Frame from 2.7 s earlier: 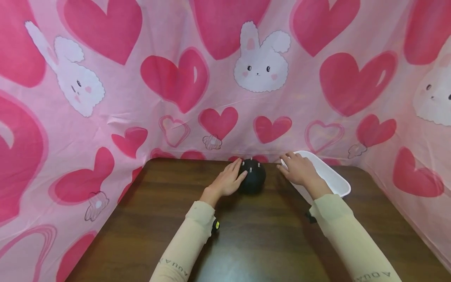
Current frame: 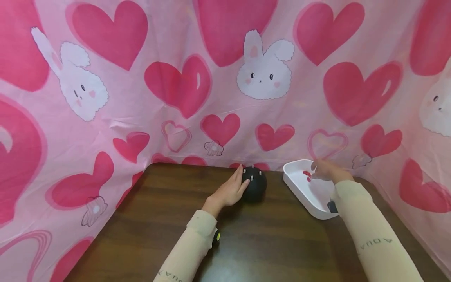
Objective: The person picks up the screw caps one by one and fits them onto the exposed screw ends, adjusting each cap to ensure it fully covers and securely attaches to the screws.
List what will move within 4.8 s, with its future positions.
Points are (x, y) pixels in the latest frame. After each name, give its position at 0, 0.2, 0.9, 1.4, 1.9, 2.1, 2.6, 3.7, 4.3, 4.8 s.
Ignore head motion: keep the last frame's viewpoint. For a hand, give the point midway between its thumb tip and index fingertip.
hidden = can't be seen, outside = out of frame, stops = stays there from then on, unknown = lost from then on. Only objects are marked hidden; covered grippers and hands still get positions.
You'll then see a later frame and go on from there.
right hand: (314, 175) (312, 176) (309, 179) (309, 181) (309, 183) stops

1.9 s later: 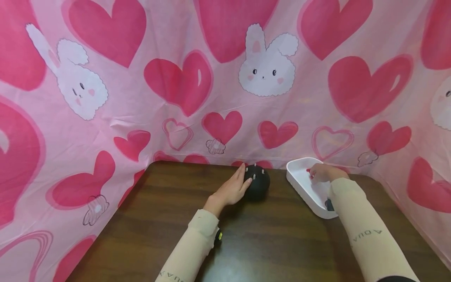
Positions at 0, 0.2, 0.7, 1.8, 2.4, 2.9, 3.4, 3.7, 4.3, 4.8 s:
small red screw cap: (311, 177) (311, 177) hidden hidden (312, 178) (313, 174) (311, 172) (310, 170) (310, 166) (309, 165)

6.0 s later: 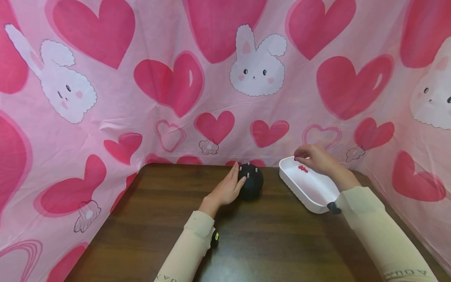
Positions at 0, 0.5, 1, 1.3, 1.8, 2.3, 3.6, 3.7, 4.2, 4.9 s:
small red screw cap: (295, 159) (289, 158) (283, 158) (281, 158) (277, 158) (273, 158) (263, 160) (262, 160) (259, 161) (254, 162)
right hand: (296, 159) (290, 158) (284, 158) (281, 158) (276, 159) (272, 159) (262, 161) (261, 161) (259, 162) (255, 164)

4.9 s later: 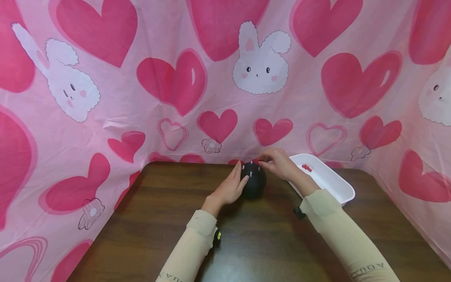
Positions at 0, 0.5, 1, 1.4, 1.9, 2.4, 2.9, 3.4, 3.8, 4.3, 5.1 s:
right hand: (258, 163) (255, 163) (254, 162) (253, 161) (251, 161) (250, 162) (250, 162) (254, 163) (260, 161) (272, 158) (289, 155)

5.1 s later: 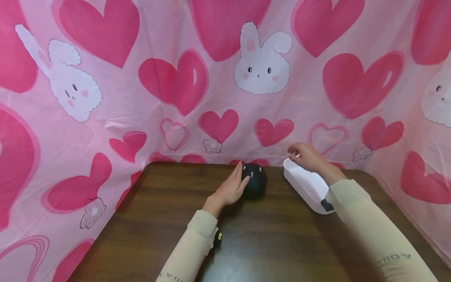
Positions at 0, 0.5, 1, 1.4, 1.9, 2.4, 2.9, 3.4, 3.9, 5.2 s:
right hand: (290, 155) (299, 156) (308, 160) (313, 163) (311, 166) (309, 169) (309, 176) (310, 177) (313, 182) (312, 180)

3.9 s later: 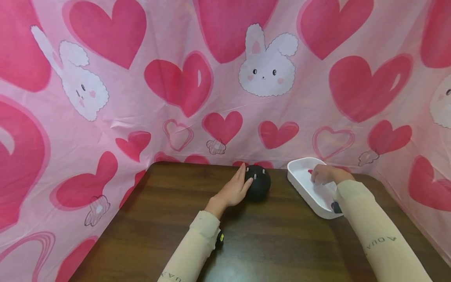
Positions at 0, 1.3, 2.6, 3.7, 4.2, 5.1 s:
small red screw cap: (313, 180) (312, 182) (308, 172) (300, 165) (294, 164) (285, 160)
right hand: (317, 185) (317, 183) (310, 173) (301, 166) (296, 164) (284, 161)

